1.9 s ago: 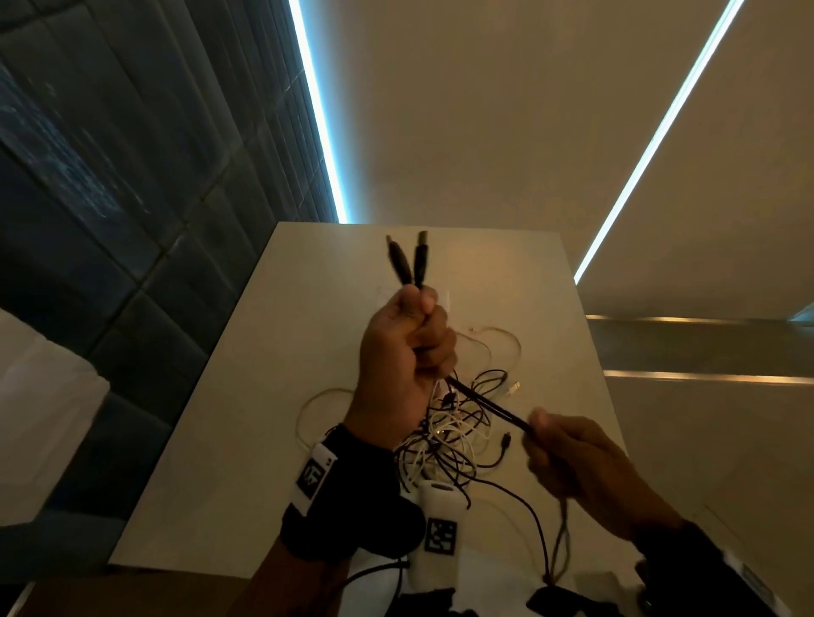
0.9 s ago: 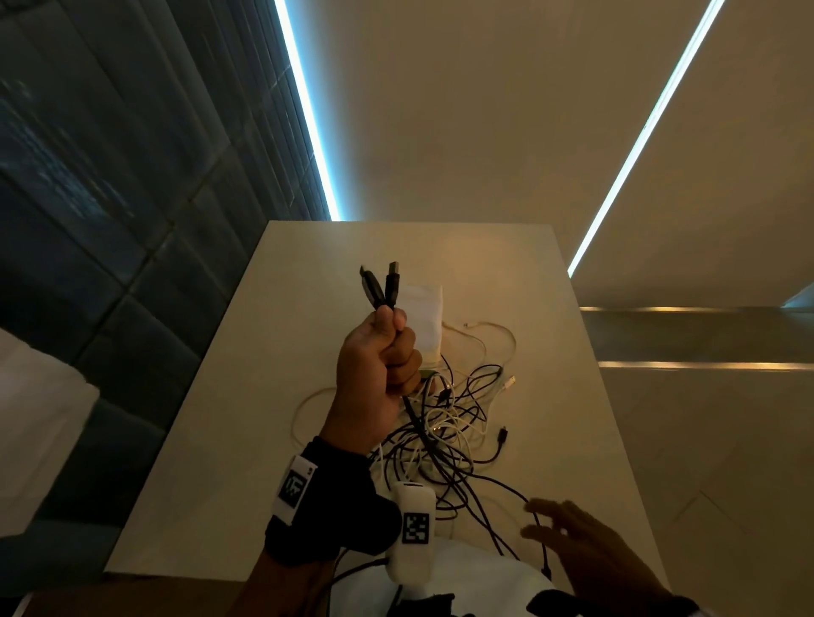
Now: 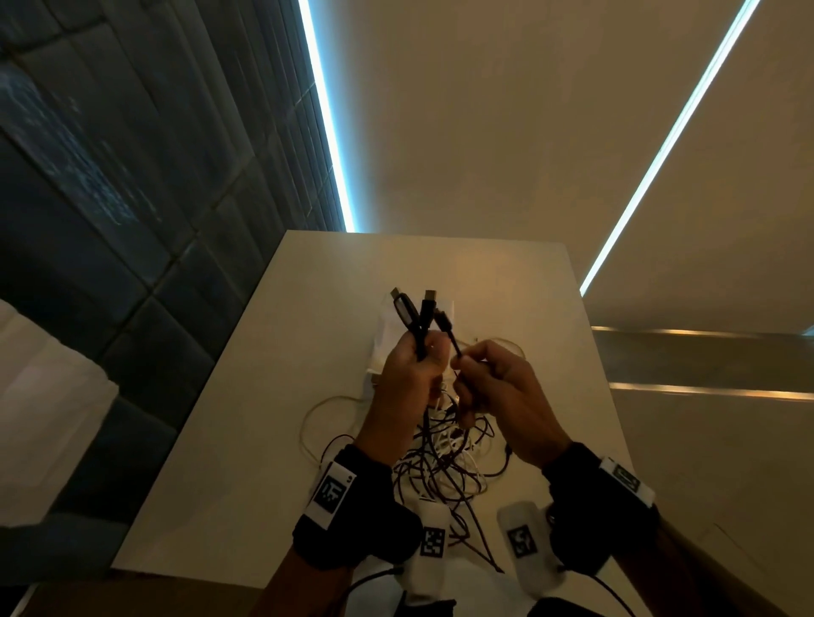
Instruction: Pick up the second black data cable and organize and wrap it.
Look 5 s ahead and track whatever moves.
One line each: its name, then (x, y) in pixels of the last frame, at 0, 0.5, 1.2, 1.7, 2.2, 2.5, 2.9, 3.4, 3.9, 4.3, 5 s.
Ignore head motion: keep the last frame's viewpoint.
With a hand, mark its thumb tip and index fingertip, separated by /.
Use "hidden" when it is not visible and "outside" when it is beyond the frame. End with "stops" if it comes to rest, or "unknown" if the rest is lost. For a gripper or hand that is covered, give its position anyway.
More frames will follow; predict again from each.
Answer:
black data cable: (429, 433) (424, 432) (379, 432) (366, 437) (382, 421) (381, 428) (374, 429) (363, 434) (368, 433) (387, 431) (378, 420)
thin black data cable: (463, 407) (429, 415) (404, 402) (400, 396) (384, 385) (387, 390) (393, 395) (392, 389) (373, 355) (392, 366) (362, 360)
left hand: (443, 337)/(452, 343) (405, 319)/(430, 349) (320, 308)/(339, 335) (313, 311)/(335, 338) (333, 313)/(353, 339) (329, 310)/(346, 337) (313, 304)/(331, 333) (313, 307)/(335, 332) (314, 316)/(334, 334) (343, 307)/(367, 335) (308, 310)/(321, 331)
right hand: (465, 360)/(456, 368) (429, 372)/(426, 402) (411, 401)/(416, 423) (422, 386)/(424, 402) (386, 365)/(384, 376) (399, 391)/(398, 411) (418, 402)/(422, 422) (420, 389)/(416, 402) (388, 351)/(386, 368) (385, 377)/(391, 386) (405, 393)/(402, 418)

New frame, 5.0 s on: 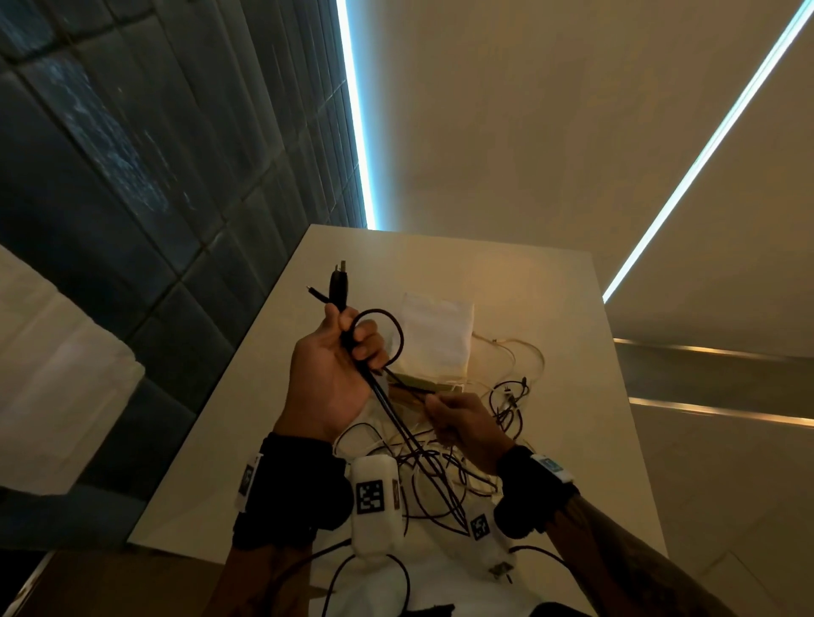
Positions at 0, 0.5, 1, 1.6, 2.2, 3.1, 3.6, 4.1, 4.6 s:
black data cable: (397, 420) (388, 421) (402, 425) (389, 425) (378, 429) (401, 428) (391, 423) (382, 433) (403, 431)
thin black data cable: (387, 359) (390, 355) (386, 346) (379, 358) (373, 361) (397, 347) (391, 352) (455, 341) (501, 450)
left hand: (333, 305)/(346, 328) (336, 315)/(356, 336) (344, 311)/(367, 332) (328, 308)/(345, 330) (320, 309)/(338, 328) (352, 308)/(371, 331) (341, 309)/(357, 335) (350, 319)/(375, 342) (344, 316)/(355, 337)
right hand: (423, 394)/(419, 419) (420, 346)/(413, 358) (387, 360)/(397, 382) (425, 399)/(429, 425) (449, 391)/(445, 406) (406, 376)/(403, 398) (414, 388)/(407, 407) (559, 408)/(566, 444) unknown

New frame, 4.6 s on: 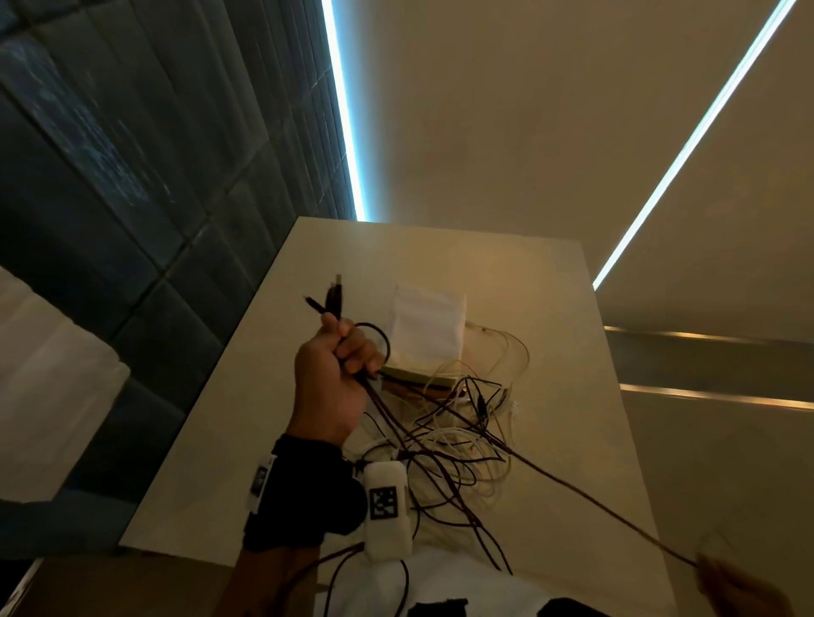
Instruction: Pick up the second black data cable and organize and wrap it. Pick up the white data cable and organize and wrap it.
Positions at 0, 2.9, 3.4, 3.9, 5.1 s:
black data cable: (397, 426) (421, 419) (427, 431) (436, 431) (406, 426)
thin black data cable: (496, 443) (486, 493) (457, 461) (453, 466) (439, 462)
white data cable: (458, 440) (458, 440) (484, 442) (489, 397) (434, 407)
left hand: (334, 311)/(347, 332) (352, 281)/(369, 306) (387, 300)/(409, 328) (452, 330)/(457, 337) (348, 297)/(362, 317)

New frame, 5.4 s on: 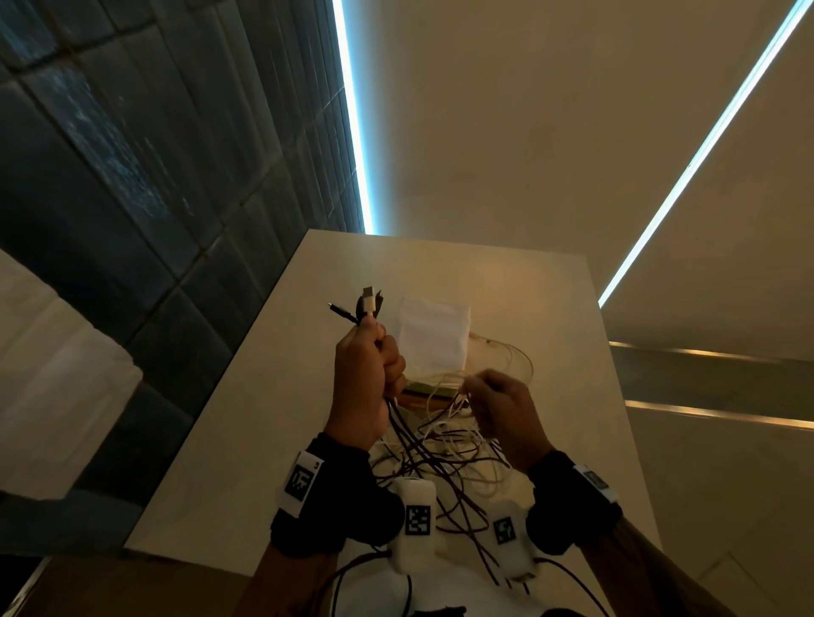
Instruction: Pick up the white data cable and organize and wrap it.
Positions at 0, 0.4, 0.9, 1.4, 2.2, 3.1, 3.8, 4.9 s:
black data cable: (407, 435) (414, 426) (419, 438) (406, 432) (415, 423) (389, 439) (407, 430) (385, 422)
thin black data cable: (439, 468) (444, 468) (447, 472) (436, 464) (442, 460) (424, 472) (435, 470) (422, 462)
white data cable: (445, 384) (424, 364) (421, 407) (422, 398) (397, 362) (410, 410) (383, 365) (389, 377)
left hand: (373, 319)/(379, 340) (375, 316)/(395, 342) (373, 312)/(383, 337) (352, 303)/(370, 322) (364, 305)/(387, 319) (346, 313)/(359, 336) (348, 313)/(373, 317) (350, 307)/(361, 328)
right hand: (469, 378)/(463, 397) (438, 372)/(435, 385) (436, 415)/(431, 432) (455, 418)/(452, 432) (422, 385)/(423, 397) (450, 424)/(451, 442) (404, 397)/(410, 405) (449, 402)/(452, 419)

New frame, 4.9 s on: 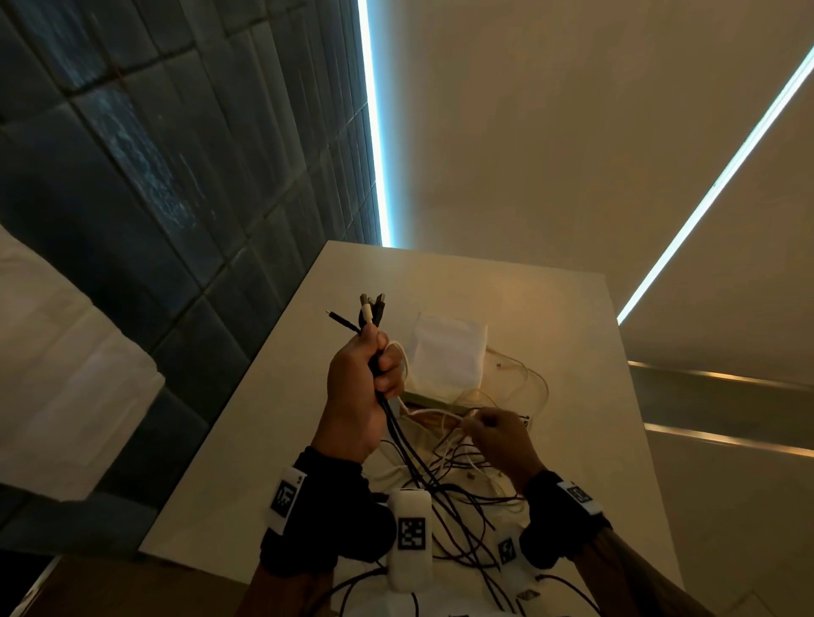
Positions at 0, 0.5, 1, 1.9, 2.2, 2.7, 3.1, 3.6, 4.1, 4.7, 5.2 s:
black data cable: (402, 443) (422, 438) (424, 448) (411, 449) (425, 443) (420, 453) (415, 450) (415, 446) (424, 444) (414, 438) (412, 440)
white data cable: (410, 401) (420, 367) (426, 387) (433, 368) (421, 377) (424, 385) (416, 382) (426, 355) (430, 371) (420, 374) (431, 363)
left hand: (371, 326)/(381, 347) (392, 334)/(414, 350) (397, 328)/(408, 357) (393, 343)/(404, 363) (392, 331)/(412, 348) (385, 332)/(396, 355) (373, 327)/(385, 348) (390, 340)/(403, 359) (389, 325)/(403, 348) (383, 321)/(396, 344) (397, 332)/(410, 354)
right hand: (464, 422)/(467, 439) (437, 372)/(438, 381) (447, 431)/(445, 449) (470, 374)/(469, 387) (431, 398)/(436, 407) (449, 432)/(448, 447) (464, 439)/(465, 456) (469, 351)/(468, 362) (442, 419)/(444, 435) (458, 452)/(452, 470) (466, 356)/(465, 368)

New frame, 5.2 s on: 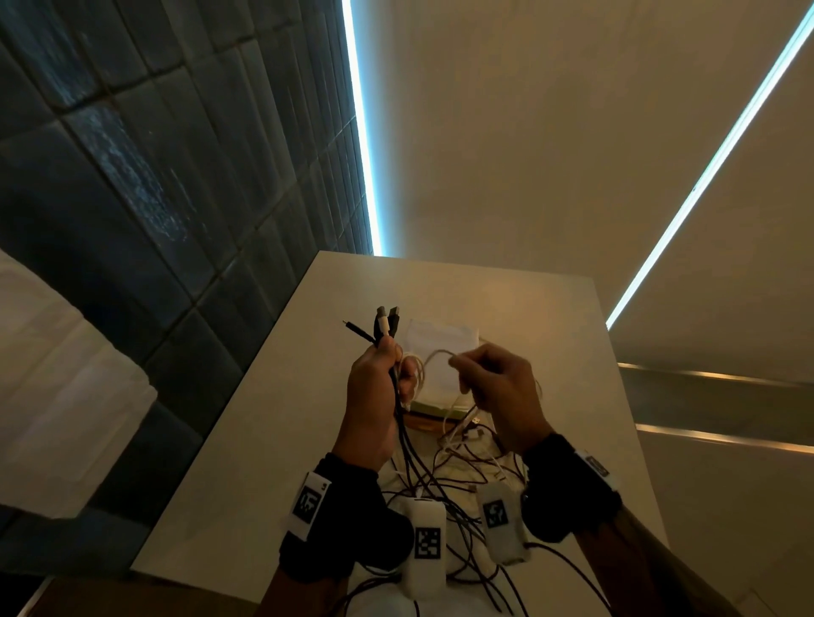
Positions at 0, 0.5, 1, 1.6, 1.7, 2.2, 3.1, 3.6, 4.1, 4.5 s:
white data cable: (422, 366) (415, 364) (417, 378) (417, 369) (417, 358) (416, 366) (404, 379) (410, 369) (423, 367) (403, 367)
left hand: (388, 337)/(401, 358) (372, 323)/(385, 347) (378, 331)/(391, 352) (379, 335)/(392, 353) (383, 335)/(401, 352) (374, 328)/(387, 352) (364, 339)/(375, 360) (378, 343)/(405, 351) (381, 329)/(393, 353) (355, 330)/(367, 349)
right hand: (457, 359)/(456, 371) (421, 408)/(425, 419) (446, 438)/(446, 457) (458, 371)/(452, 379) (448, 355)/(441, 363) (428, 401)/(426, 424) (450, 434)/(450, 454) (425, 373)/(426, 380) (430, 412)/(432, 433) (461, 413)/(452, 448)

